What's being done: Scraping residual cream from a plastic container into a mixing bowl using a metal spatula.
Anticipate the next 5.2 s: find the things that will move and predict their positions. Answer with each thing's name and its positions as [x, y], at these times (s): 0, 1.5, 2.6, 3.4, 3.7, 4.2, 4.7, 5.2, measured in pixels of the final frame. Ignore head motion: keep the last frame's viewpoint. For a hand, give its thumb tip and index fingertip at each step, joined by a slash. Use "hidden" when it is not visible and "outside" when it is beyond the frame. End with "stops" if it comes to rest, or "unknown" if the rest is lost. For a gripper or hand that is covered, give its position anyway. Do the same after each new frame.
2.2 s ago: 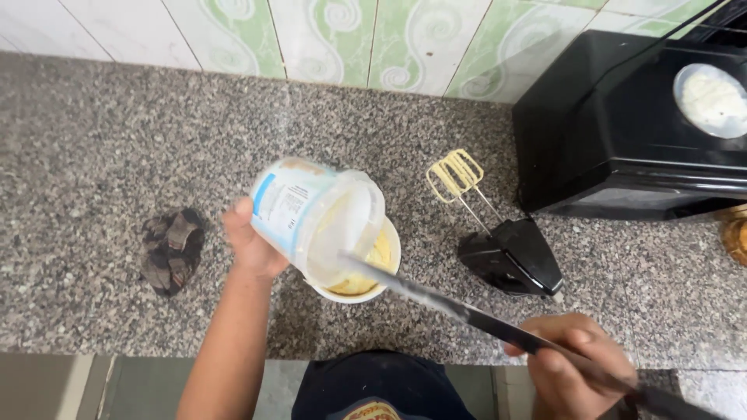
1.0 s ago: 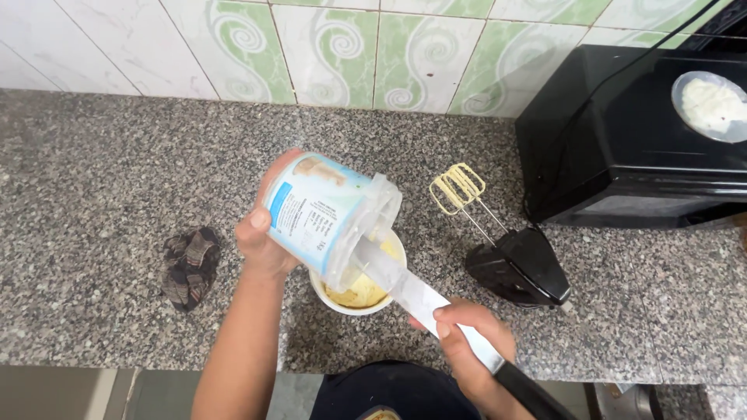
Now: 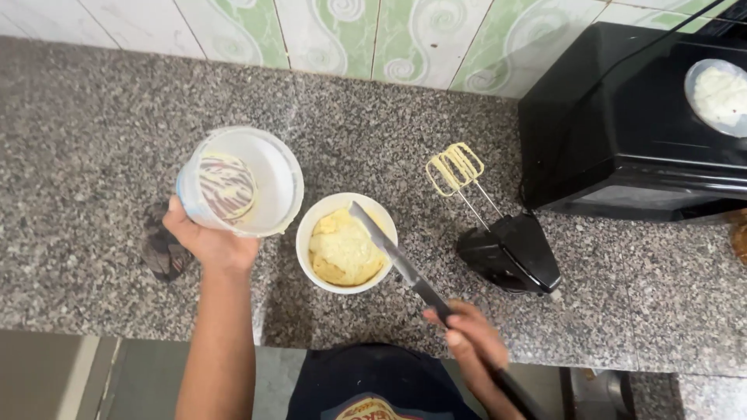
clear plastic container with blue label: [239, 183] [327, 232] [331, 267] [332, 251] [327, 247] [302, 226] [228, 209] [256, 195]
metal spatula with black handle: [423, 289] [482, 304] [507, 329] [505, 320] [508, 257] [413, 251] [472, 288] [472, 320]
left hand: [171, 199]/[208, 157] [238, 227]/[282, 180] [276, 206]/[320, 201] [282, 195]/[321, 194] [274, 196]/[314, 195] [233, 197]/[288, 177] [199, 225]/[229, 195] [226, 209]/[252, 194]
right hand: [463, 333]/[463, 310] [552, 342]/[549, 324] [453, 343]/[410, 321] [440, 318]/[404, 307] [432, 272]/[411, 261] [429, 247]/[415, 233] [527, 295]/[492, 291] [486, 329]/[491, 318]

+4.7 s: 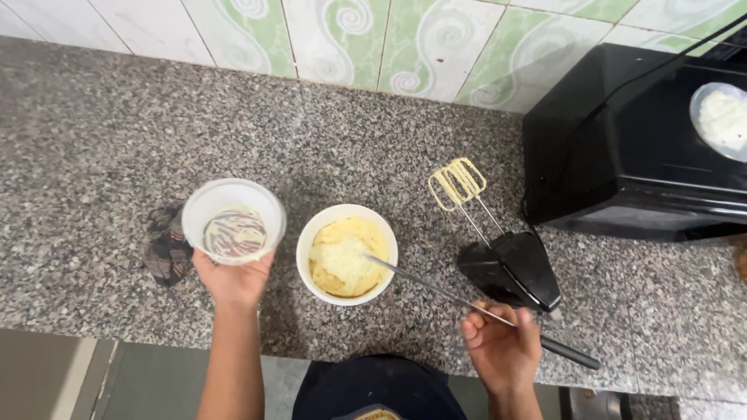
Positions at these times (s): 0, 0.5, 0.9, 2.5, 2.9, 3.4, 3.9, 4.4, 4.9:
clear plastic container with blue label: [233, 222] [261, 206] [258, 186] stops
metal spatula with black handle: [473, 306] [473, 338] [508, 353] hidden [457, 239] [457, 317] [435, 294] [486, 342] [511, 271]
white mixing bowl of batter: [347, 254] [347, 254] [347, 254] [347, 254] [347, 254] [347, 254] [347, 254] [347, 254] [370, 260]
dark patterned cloth: [168, 245] [168, 245] [168, 245] [229, 257] [237, 254] [241, 247] [242, 246] [186, 254] [186, 254]
left hand: [204, 234]/[234, 205] [231, 217]/[257, 202] [238, 219]/[245, 213] [282, 271]/[260, 268] [286, 272]/[264, 269] [290, 271]/[269, 269] [295, 272]/[275, 269] [297, 267]/[286, 257] [358, 289]/[344, 280]
right hand: [529, 315]/[494, 309] [486, 346]/[491, 335] [529, 369]/[534, 358] unknown

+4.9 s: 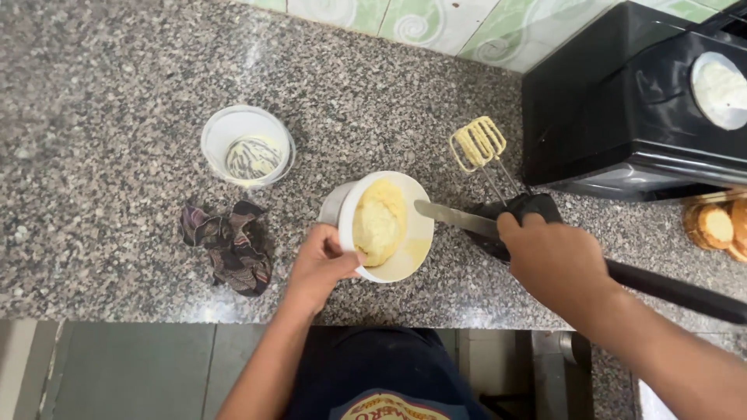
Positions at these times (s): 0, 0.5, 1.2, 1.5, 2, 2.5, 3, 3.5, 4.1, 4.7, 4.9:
metal spatula with black handle: [525, 239] [520, 244] [457, 265] [428, 253] [404, 247] [403, 245] [405, 247] [409, 248] [453, 278] [402, 251] [424, 266]
white mixing bowl of batter: [383, 226] [376, 226] [353, 216] stops
left hand: [360, 256]/[344, 247] [372, 263]/[353, 257] [329, 253]/[321, 250] [299, 252]/[294, 252] [257, 234]/[236, 219] [254, 235]/[234, 220] stops
right hand: [514, 244]/[517, 236] [495, 244]/[499, 244] [472, 277]/[466, 287] [447, 288]/[442, 267] [431, 281]/[427, 259] [430, 279]/[426, 256] [432, 280]/[429, 256] [437, 281]/[430, 257] [486, 310]/[470, 277] [418, 259]/[412, 271] [442, 277]/[449, 291]

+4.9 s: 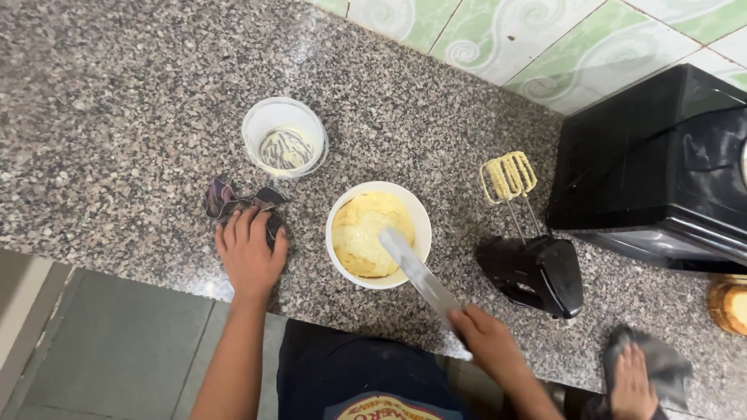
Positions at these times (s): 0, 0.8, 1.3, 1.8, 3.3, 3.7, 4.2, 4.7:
metal spatula with black handle: [440, 299] [516, 221] [500, 284] [447, 289] [429, 289] [447, 320] [539, 326] [536, 245]
right hand: [456, 314]/[459, 330] [485, 232]/[490, 236] [509, 280]/[544, 300] [466, 333]/[470, 319] [447, 334]/[449, 310] [463, 364]/[466, 329] [577, 349]/[558, 320] [502, 253]/[508, 257]

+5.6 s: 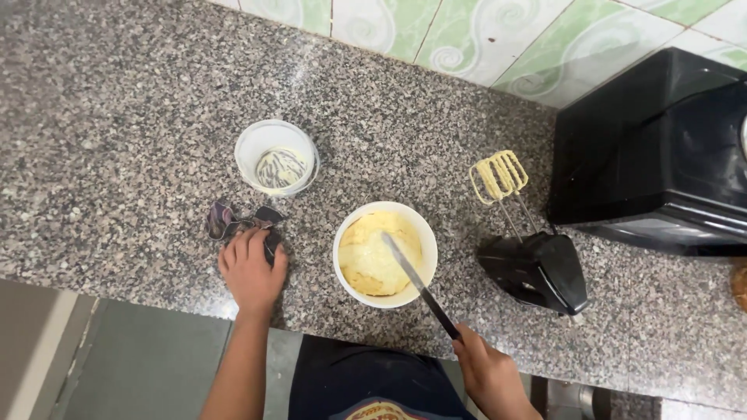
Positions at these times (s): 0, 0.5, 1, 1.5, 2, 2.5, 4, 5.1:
metal spatula with black handle: [432, 303] [434, 304] [433, 305] [435, 304] [435, 305] [434, 297] [495, 340] [290, 319]
dark patterned cloth: [245, 225] [245, 225] [245, 225] [245, 225] [245, 225] [245, 225] [244, 250] [164, 252]
left hand: [280, 247]/[263, 231] [281, 246]/[264, 230] [280, 247]/[264, 230] [282, 246]/[264, 229] [282, 246]/[264, 230] [281, 245]/[264, 228] [252, 254]/[241, 244] [155, 231]/[143, 230]
right hand: [458, 347]/[462, 327] [460, 346]/[463, 322] [458, 348]/[460, 322] [458, 349]/[458, 320] [456, 348]/[456, 318] [452, 347]/[452, 320] [512, 377]/[507, 382] [326, 341]/[332, 334]

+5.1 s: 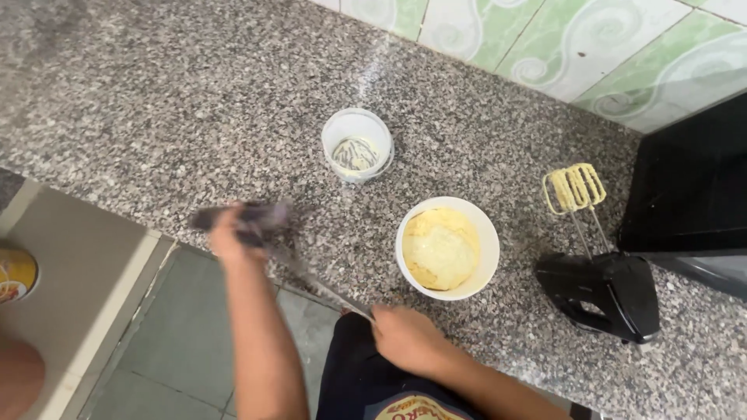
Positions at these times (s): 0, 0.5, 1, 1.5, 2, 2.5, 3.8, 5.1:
metal spatula with black handle: [344, 300] [542, 354] [505, 309] [494, 277] [526, 297] [538, 332] [676, 363] [692, 393]
dark patterned cloth: [247, 223] [365, 252] [313, 203] [122, 188] [357, 282] [521, 317] hidden [307, 262]
left hand: [240, 207]/[229, 205] [391, 278]/[373, 250] [313, 213]/[305, 203] [81, 203]/[92, 175] [336, 288]/[332, 273] [496, 333]/[493, 306] unknown
right hand: [376, 325]/[381, 321] [527, 362]/[534, 356] [501, 328]/[516, 309] [489, 299]/[494, 286] [538, 346]/[553, 319] [568, 405]/[575, 384] [659, 410]/[673, 406] outside

